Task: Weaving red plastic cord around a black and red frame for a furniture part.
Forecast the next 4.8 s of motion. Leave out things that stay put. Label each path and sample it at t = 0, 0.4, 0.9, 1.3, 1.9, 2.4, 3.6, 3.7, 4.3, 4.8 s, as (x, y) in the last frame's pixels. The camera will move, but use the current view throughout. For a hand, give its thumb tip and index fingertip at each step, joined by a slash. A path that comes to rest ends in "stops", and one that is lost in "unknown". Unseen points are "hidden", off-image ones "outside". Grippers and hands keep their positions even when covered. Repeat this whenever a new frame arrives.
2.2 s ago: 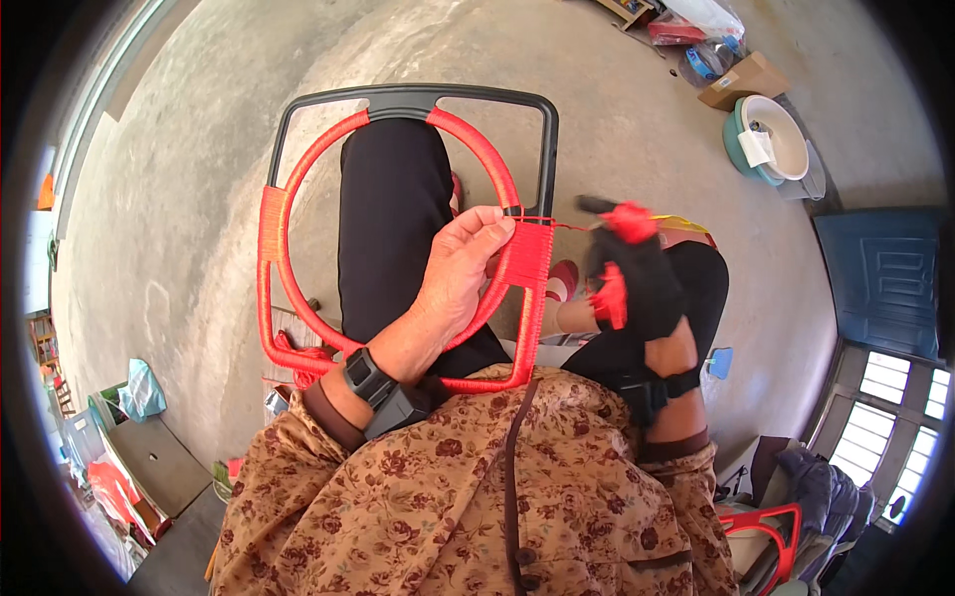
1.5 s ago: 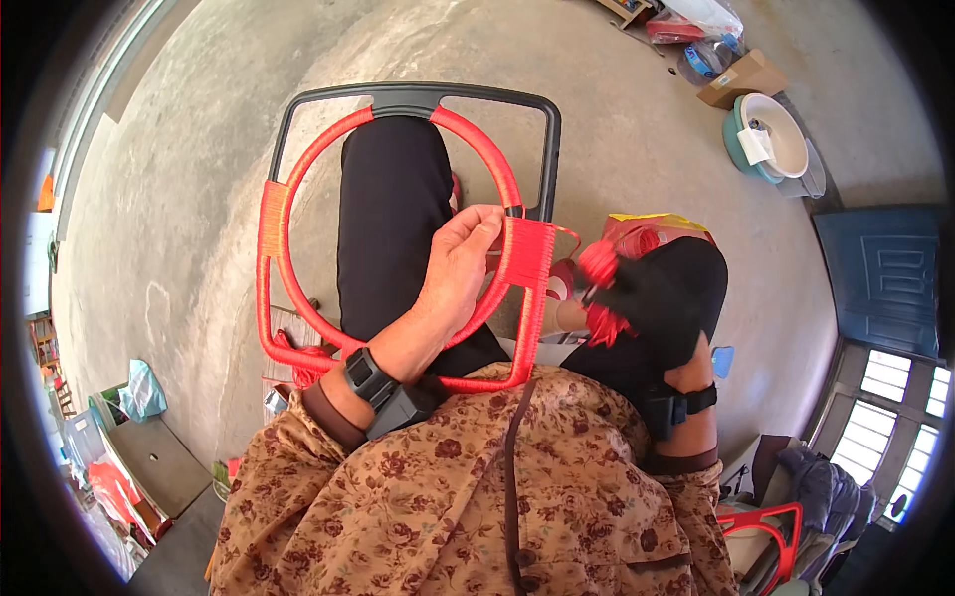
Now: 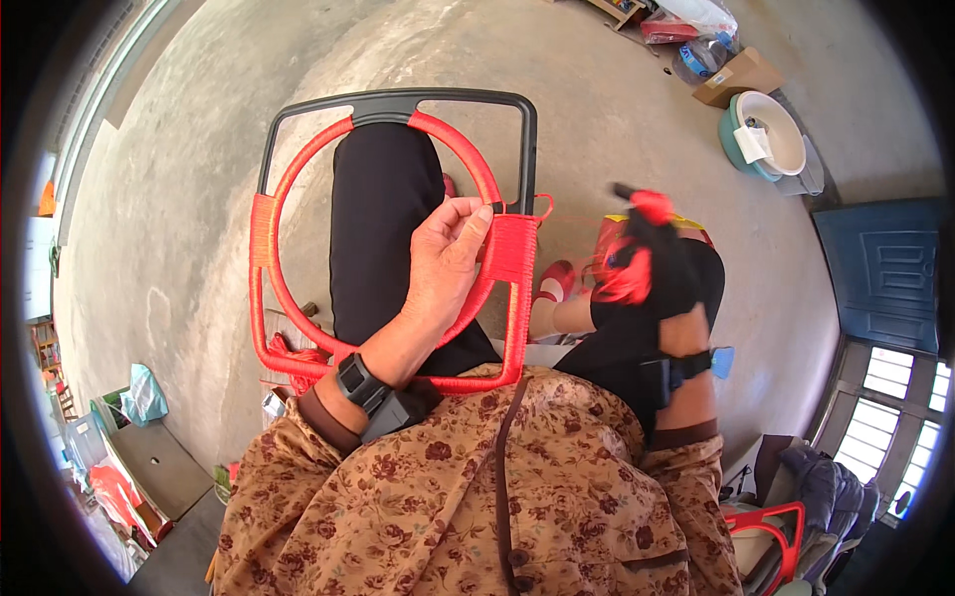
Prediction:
black and red furniture frame: (391, 240) (387, 240) (391, 240) (394, 236) (382, 237) (384, 217) (394, 250) (392, 247) (387, 243) (379, 244)
bundle of red plastic cord: (634, 250) (595, 248) (597, 245) (600, 250) (699, 305) (712, 273) (566, 159) (524, 165) (445, 182) (752, 234)
left hand: (481, 209)/(488, 209) (476, 202)/(482, 205) (488, 206)/(503, 216) (506, 223)/(522, 228) (459, 202)/(448, 149) (565, 253)/(569, 261) (461, 197)/(495, 207) (455, 191)/(489, 190) (485, 227)/(494, 209) (477, 214)/(485, 211)
right hand: (643, 231)/(634, 214) (594, 205)/(571, 207) (598, 201)/(589, 210) (614, 207)/(609, 218) (669, 304)/(667, 292) (745, 229)/(716, 205) (572, 190)/(569, 160) (540, 210)/(529, 185) (498, 243)/(489, 220) (774, 225)/(758, 206)

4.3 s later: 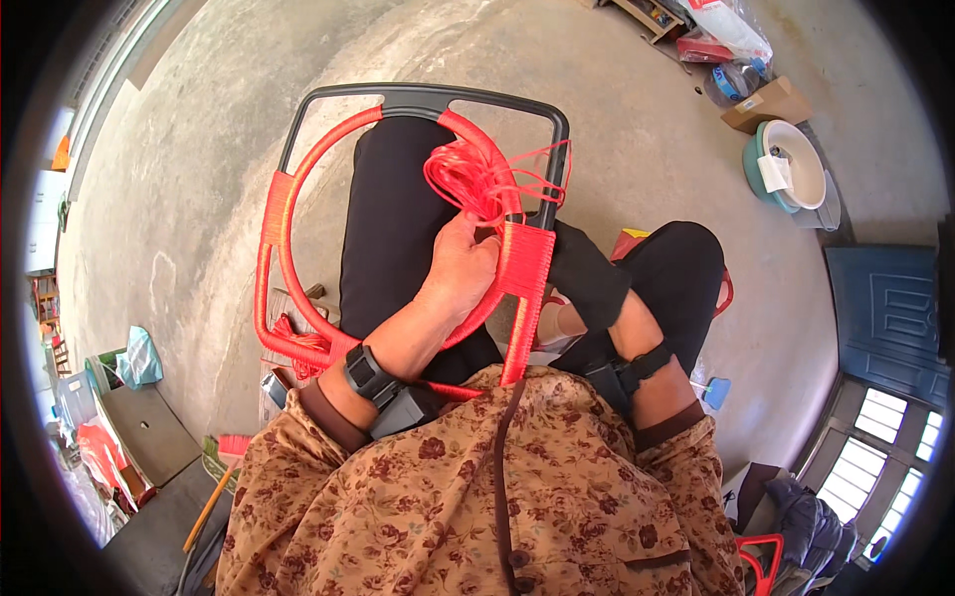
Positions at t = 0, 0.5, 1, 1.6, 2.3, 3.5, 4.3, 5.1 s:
bundle of red plastic cord: (472, 182) (767, 267) (572, 281) (603, 265) (576, 277) (796, 320) (482, 231) (750, 264)
left hand: (507, 232)/(518, 214) (503, 219)/(510, 217) (507, 223)/(503, 218) (518, 232)/(507, 230) (516, 245)/(505, 244) (526, 230)/(543, 251) (497, 223)/(503, 211) (497, 216)/(501, 214)
right hand: (519, 250)/(511, 225) (789, 261)/(776, 240) (577, 255)/(565, 252) (592, 228)/(581, 239) (560, 247)/(556, 252) (823, 309)/(811, 293) (553, 228)/(575, 183) (756, 247)/(755, 246)

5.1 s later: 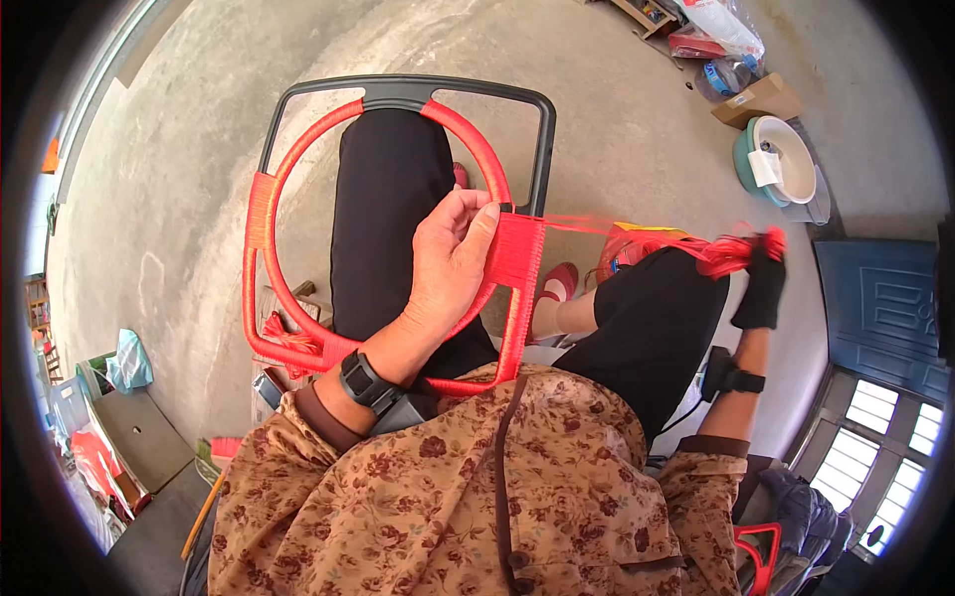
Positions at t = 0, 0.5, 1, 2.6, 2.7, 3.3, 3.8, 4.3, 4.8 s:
bundle of red plastic cord: (737, 252) (575, 271) (609, 245) (473, 158) (462, 170) (717, 232) (580, 260) (620, 268) (754, 283)
left hand: (487, 209)/(490, 207) (490, 203)/(496, 210) (492, 202)/(503, 214) (482, 213)/(489, 202) (488, 216)/(495, 207) (492, 205)/(500, 193) (500, 212)/(500, 210) (510, 214)/(508, 211) (528, 225)/(538, 230)
right hand: (743, 235)/(742, 235) (586, 242)/(574, 221) (643, 200)/(626, 196) (560, 208)/(554, 201) (543, 219)/(535, 209) (628, 263)/(630, 232) (577, 237)/(567, 241) (636, 215)/(633, 224) (784, 262)/(767, 244)

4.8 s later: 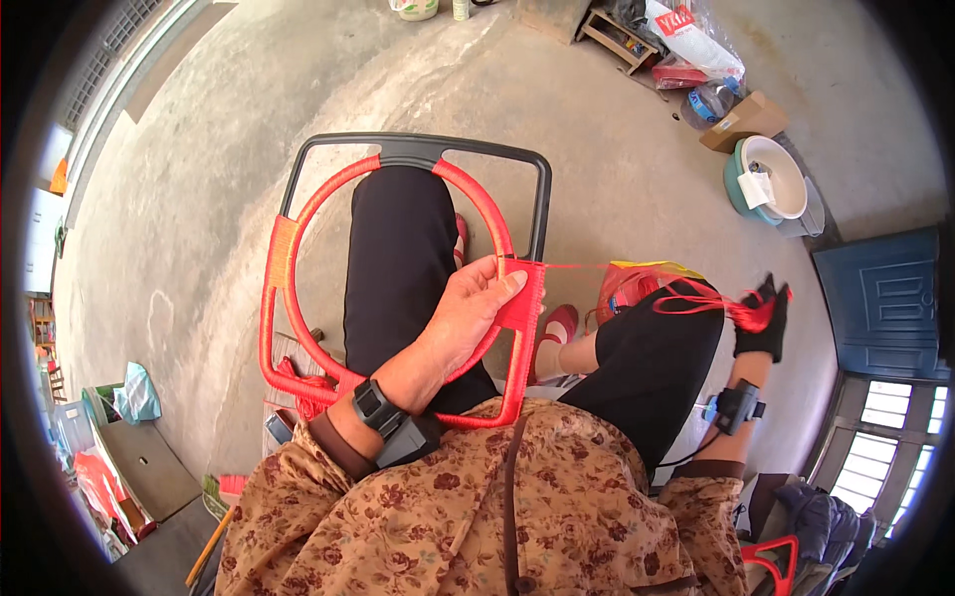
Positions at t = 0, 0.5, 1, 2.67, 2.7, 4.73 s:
bundle of red plastic cord: (754, 310) (583, 333) (482, 263) (561, 306) (561, 307) (628, 308)
left hand: (525, 272)/(535, 275) (492, 266)/(506, 261) (476, 260)/(481, 243) (505, 278)/(500, 274) (503, 277)/(500, 274) (492, 258)/(505, 269)
right hand: (782, 285)/(764, 269) (591, 336)/(591, 305) (601, 219)/(603, 198) (547, 267)/(541, 272) (547, 268)/(540, 272) (639, 292)/(626, 271)

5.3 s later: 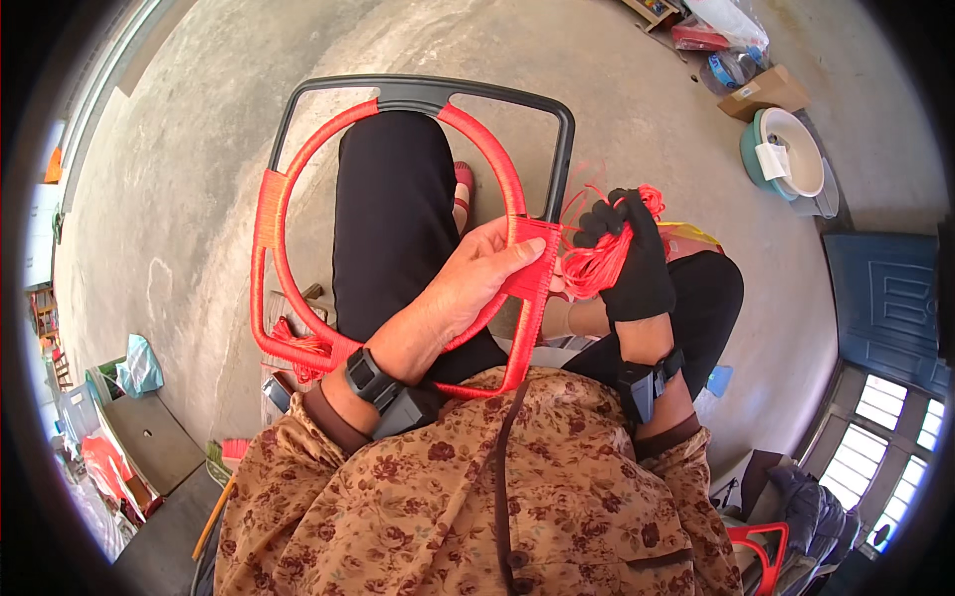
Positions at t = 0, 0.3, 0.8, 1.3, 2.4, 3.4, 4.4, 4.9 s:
bundle of red plastic cord: (604, 253) (605, 257) (583, 263) (577, 262) (581, 263) (652, 244) (558, 200) (531, 222)
left hand: (539, 236)/(552, 238) (538, 241)/(545, 237) (515, 233)/(511, 227) (512, 233)/(508, 229) (504, 217)/(507, 208) (494, 195)/(506, 189) (506, 206)/(507, 199) (486, 236)/(487, 224)
right hand: (633, 196)/(623, 208) (618, 204)/(613, 224) (565, 219)/(562, 232) (562, 218)/(561, 230) (563, 222)/(560, 230) (640, 209)/(649, 202) (631, 204)/(684, 110) unknown

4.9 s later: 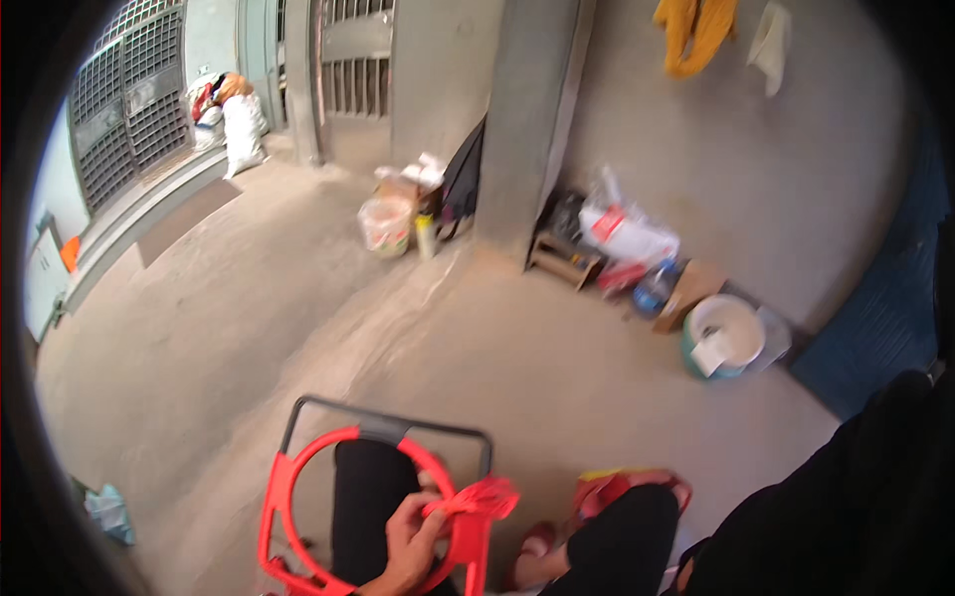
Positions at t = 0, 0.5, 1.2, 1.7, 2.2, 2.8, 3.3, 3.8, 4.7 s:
bundle of red plastic cord: (477, 501) (461, 472) (426, 475) (704, 473) (538, 504) (627, 508) (538, 517) (531, 524) (567, 506)
left hand: (444, 513)/(445, 505) (436, 501)/(439, 494) (444, 499)/(454, 501) (451, 506)/(455, 489) (455, 506)/(456, 493) (456, 505)/(456, 496) (460, 506)/(459, 502) (454, 504)/(458, 504) (456, 499)/(466, 508)
right hand: (642, 347)/(683, 277) (548, 507)/(555, 479) (477, 505)/(470, 488) (645, 461)/(640, 456) (531, 498)/(518, 482) (601, 492)/(598, 485) (524, 508)/(516, 513) (537, 483)/(531, 492) (558, 483)/(555, 484)

